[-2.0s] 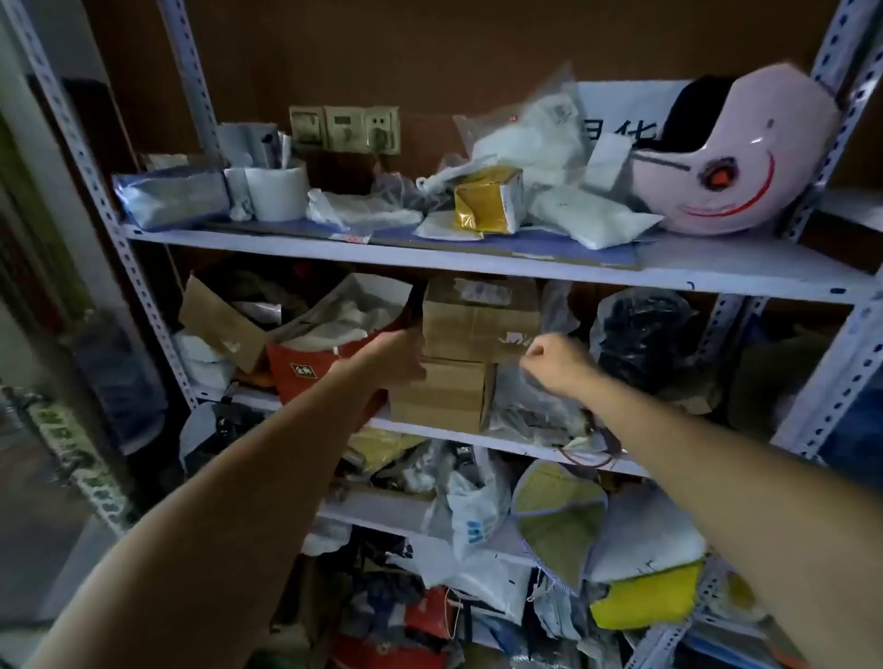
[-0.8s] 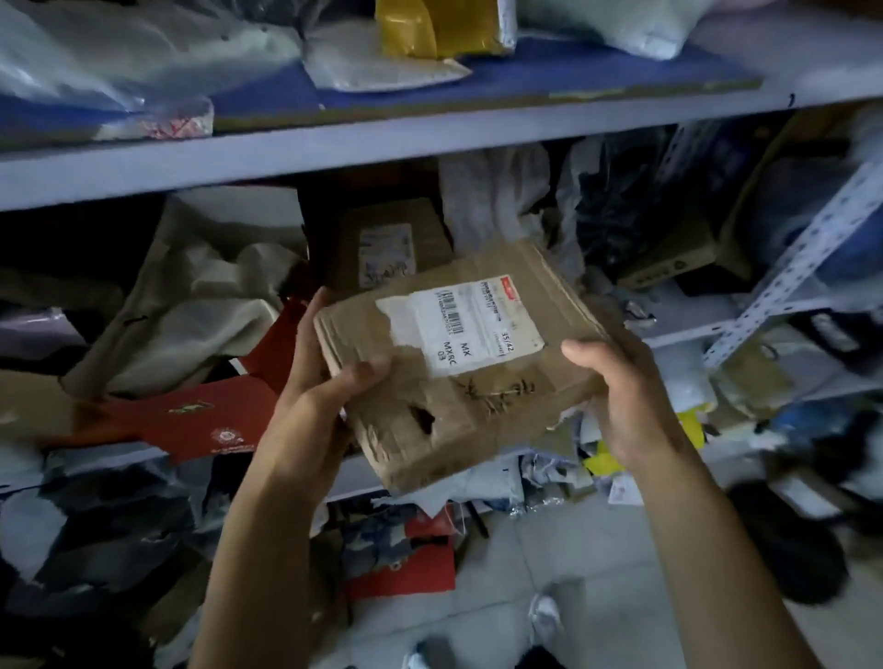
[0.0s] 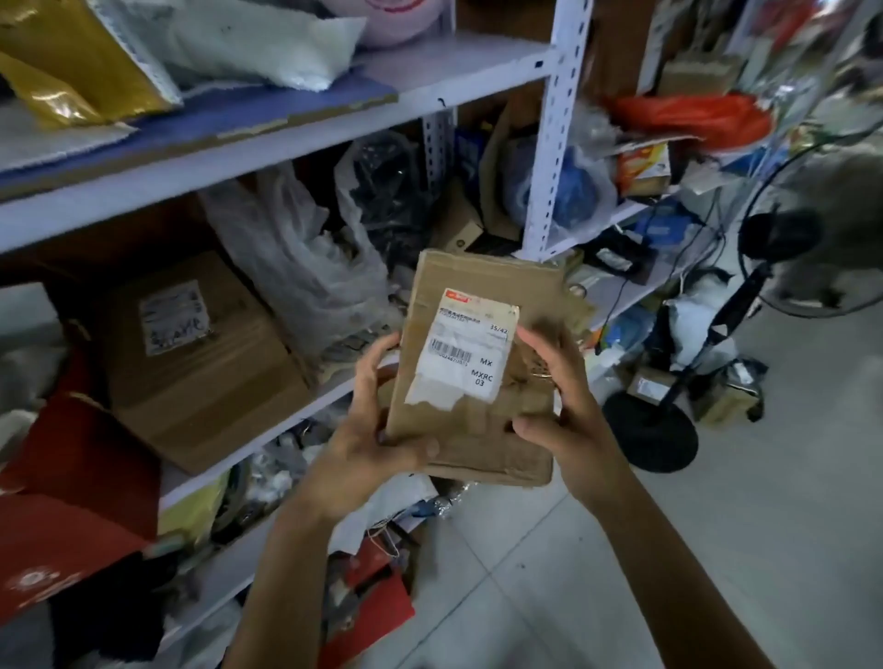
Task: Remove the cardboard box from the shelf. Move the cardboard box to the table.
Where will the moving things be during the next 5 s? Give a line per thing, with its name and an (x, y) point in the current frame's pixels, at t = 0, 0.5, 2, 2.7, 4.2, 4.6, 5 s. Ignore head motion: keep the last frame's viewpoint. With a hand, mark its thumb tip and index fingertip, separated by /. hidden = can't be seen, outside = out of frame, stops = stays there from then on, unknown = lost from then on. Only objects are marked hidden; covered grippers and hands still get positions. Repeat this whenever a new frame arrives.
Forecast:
small taped cardboard box: (476, 366) (796, 442) hidden hidden hidden hidden hidden
left hand: (442, 449)/(411, 348) (726, 500)/(715, 396) unknown
right hand: (514, 426)/(511, 328) (794, 517)/(843, 398) unknown

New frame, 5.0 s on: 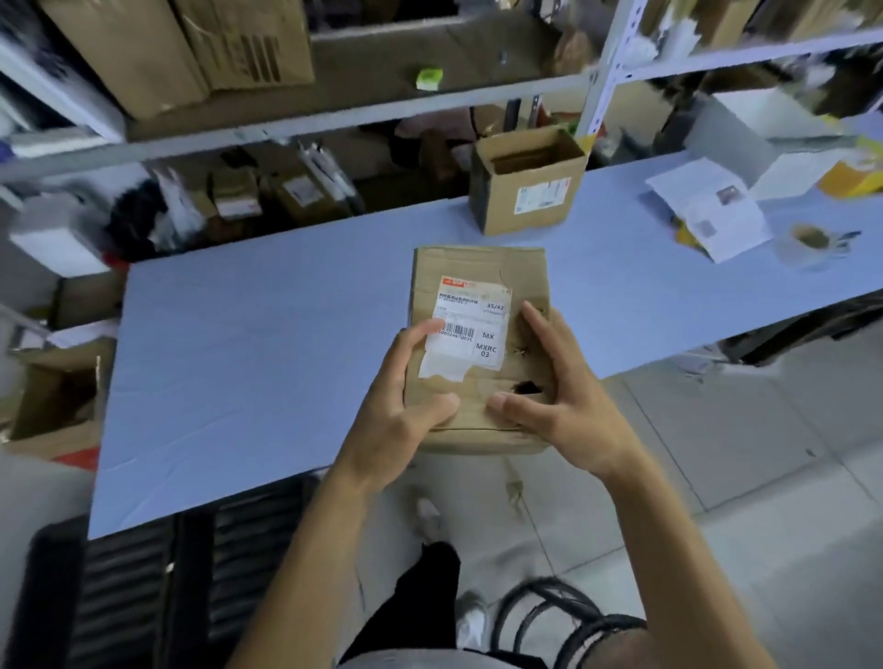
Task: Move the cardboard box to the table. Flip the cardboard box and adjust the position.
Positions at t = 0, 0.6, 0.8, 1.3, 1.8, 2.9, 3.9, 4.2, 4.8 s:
small taped cardboard box: (480, 348) (406, 239) (407, 243) (453, 307) (443, 350) (460, 372) (437, 359) (433, 352) (397, 314)
left hand: (458, 398)/(450, 322) (399, 281)/(380, 231) (406, 285)/(383, 243) (471, 345)/(438, 312) (450, 379)/(428, 348) (471, 391)/(441, 360) (426, 406)/(411, 361) (425, 384)/(395, 349) (377, 339)/(354, 314)
right hand: (490, 398)/(520, 303) (425, 275)/(433, 211) (429, 279)/(427, 219) (484, 333)/(460, 282) (461, 374)/(446, 325) (479, 389)/(459, 359) (477, 364)/(465, 326) (467, 360)/(460, 324) (425, 323)/(430, 283)

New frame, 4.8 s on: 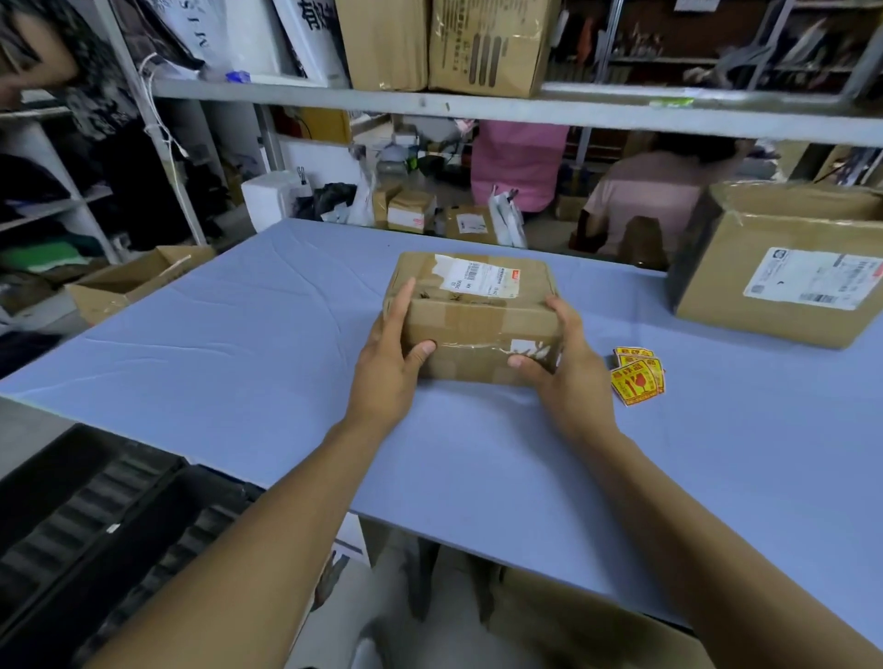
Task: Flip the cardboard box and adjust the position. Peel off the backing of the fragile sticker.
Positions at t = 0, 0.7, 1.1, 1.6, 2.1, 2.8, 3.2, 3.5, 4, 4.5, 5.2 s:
yellow and red fragile sticker: (639, 382) (639, 382) (639, 382) (620, 389) (550, 446) (549, 420) (556, 441) (557, 441) (559, 447) (554, 460) (553, 443)
left hand: (426, 340)/(407, 274) (558, 458)/(530, 381) (642, 400)/(604, 360) (609, 397)/(616, 379) (532, 429)/(531, 427) (543, 440)/(533, 427) (544, 440)/(555, 441) (548, 439)/(557, 439) (548, 441)/(560, 446) (547, 443)/(552, 450) (532, 443)/(550, 437)
right hand: (512, 357)/(549, 298) (629, 446)/(689, 368) (653, 390)/(668, 370) (633, 398)/(644, 409) (566, 433)/(568, 448) (575, 429)/(571, 440) (569, 439)/(553, 451) (570, 440)/(555, 451) (563, 444)/(553, 462) stops

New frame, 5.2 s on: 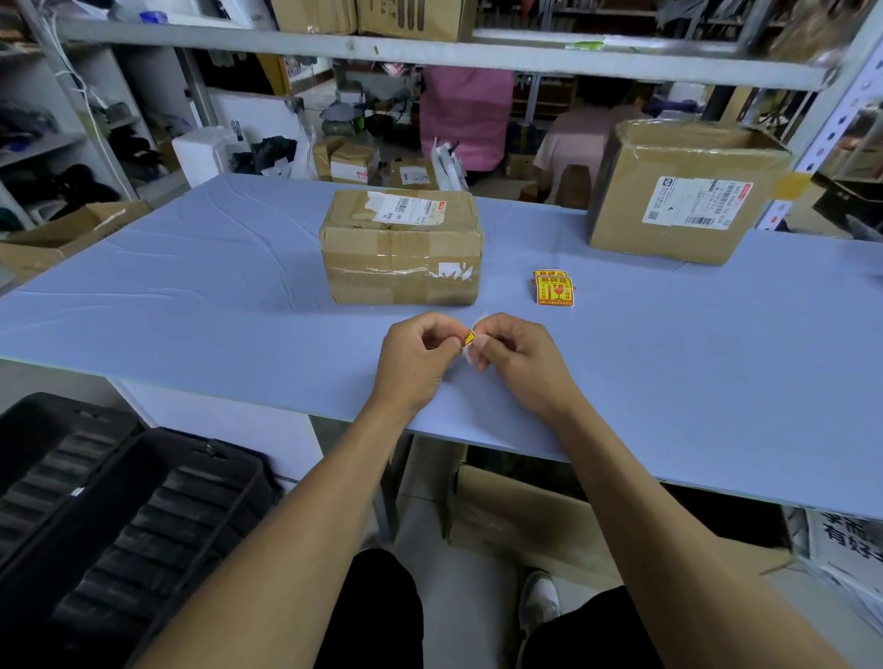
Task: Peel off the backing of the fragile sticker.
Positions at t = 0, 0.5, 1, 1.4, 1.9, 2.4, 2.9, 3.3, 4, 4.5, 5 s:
yellow and red fragile sticker: (470, 339) (458, 339) (472, 362) (478, 361) (456, 344) (472, 332) (470, 338) (473, 342) stops
white sticker backing paper: hidden hidden hidden hidden hidden hidden hidden hidden hidden (482, 324) (506, 340)
left hand: (454, 342)/(467, 333) (461, 337)/(455, 336) (472, 344)/(466, 357) (469, 333)/(472, 347) (463, 337)/(452, 322) (468, 345)/(470, 342) (464, 341)/(467, 344) (465, 341)/(469, 343) (468, 343)/(473, 343) (463, 338)/(469, 345) (450, 342)/(461, 344)
right hand: (480, 342)/(473, 353) (480, 338)/(480, 344) (480, 333)/(475, 339) (485, 334)/(481, 342) (483, 342)/(476, 349) (486, 339)/(474, 348) (482, 341)/(472, 350) (483, 344)/(470, 351) (485, 343)/(473, 351) (486, 345)/(476, 353) (536, 353)/(526, 364)

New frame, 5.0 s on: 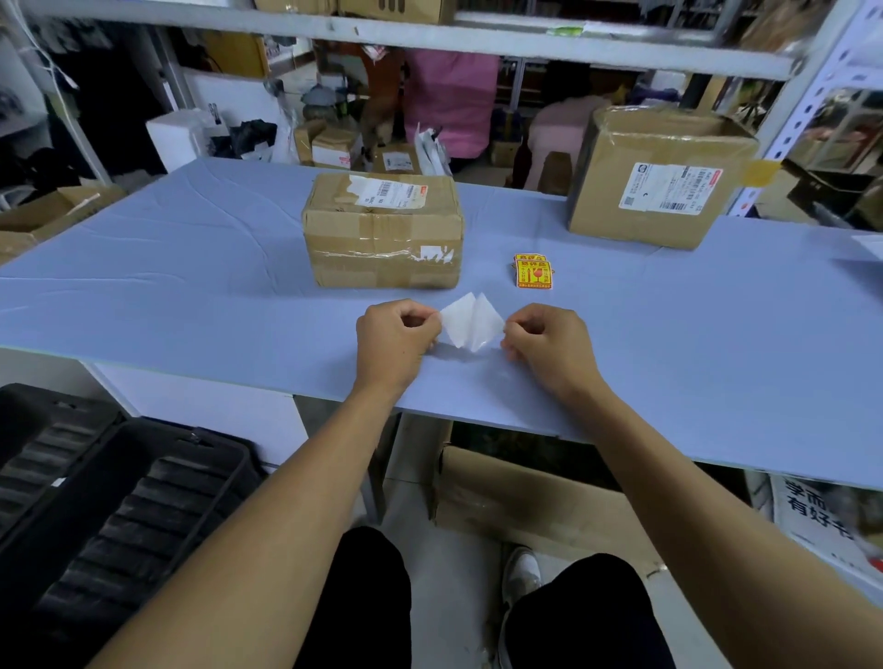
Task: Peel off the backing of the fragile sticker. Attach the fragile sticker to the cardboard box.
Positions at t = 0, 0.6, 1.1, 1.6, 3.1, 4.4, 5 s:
yellow and red fragile sticker: (457, 321) (459, 319) (453, 312) (448, 311) (436, 262) stops
white sticker backing paper: (487, 323) (499, 327) (482, 325) (465, 322) stops
left hand: (431, 322)/(441, 324) (430, 320)/(440, 324) (428, 321)/(436, 332) (428, 322)/(436, 333) (420, 258)/(420, 257) (420, 249)/(414, 257) (435, 251)/(393, 201)
right hand: (514, 333)/(504, 343) (519, 330)/(516, 335) (469, 334)/(470, 324) (464, 342)/(467, 329) (452, 256)/(451, 259) (448, 247)/(464, 244) (435, 253)/(450, 203)

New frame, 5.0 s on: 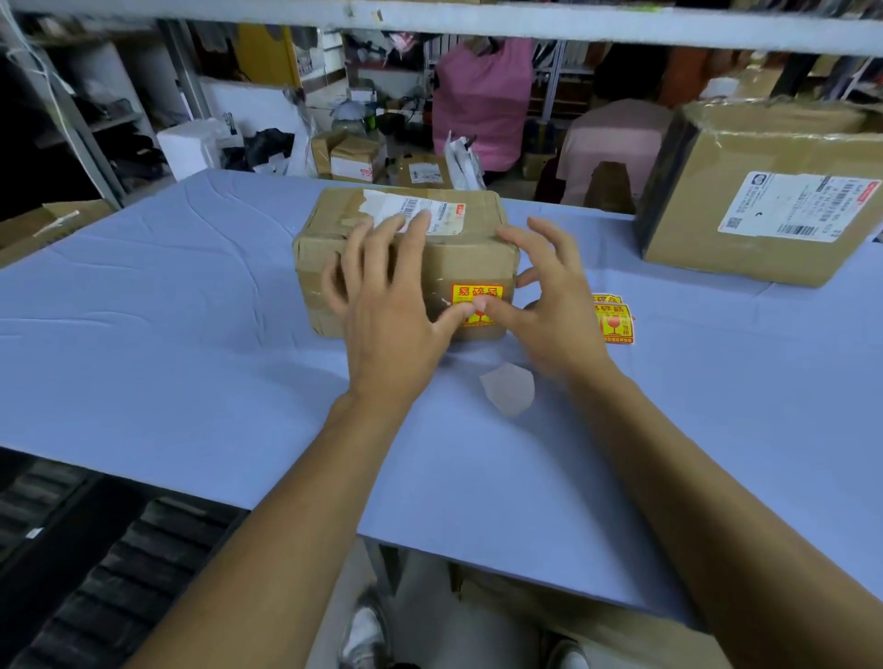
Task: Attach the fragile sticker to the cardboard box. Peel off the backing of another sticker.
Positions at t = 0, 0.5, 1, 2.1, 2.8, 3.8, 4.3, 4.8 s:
white sticker backing paper: (508, 389) (508, 389) (508, 389) (508, 389) (508, 389) (521, 422) (526, 433) (525, 433)
left hand: (477, 297)/(420, 225) (465, 279)/(425, 238) (471, 298)/(422, 236) (474, 321)/(420, 239) (466, 356)/(459, 316) (524, 428)/(523, 437) (507, 426)/(523, 428) (518, 435)/(534, 439)
right hand: (476, 298)/(500, 228) (482, 286)/(497, 231) (472, 309)/(499, 230) (473, 317)/(501, 232) (531, 354)/(541, 335) (526, 440)/(521, 439) (535, 447)/(544, 443) (544, 427)/(556, 431)

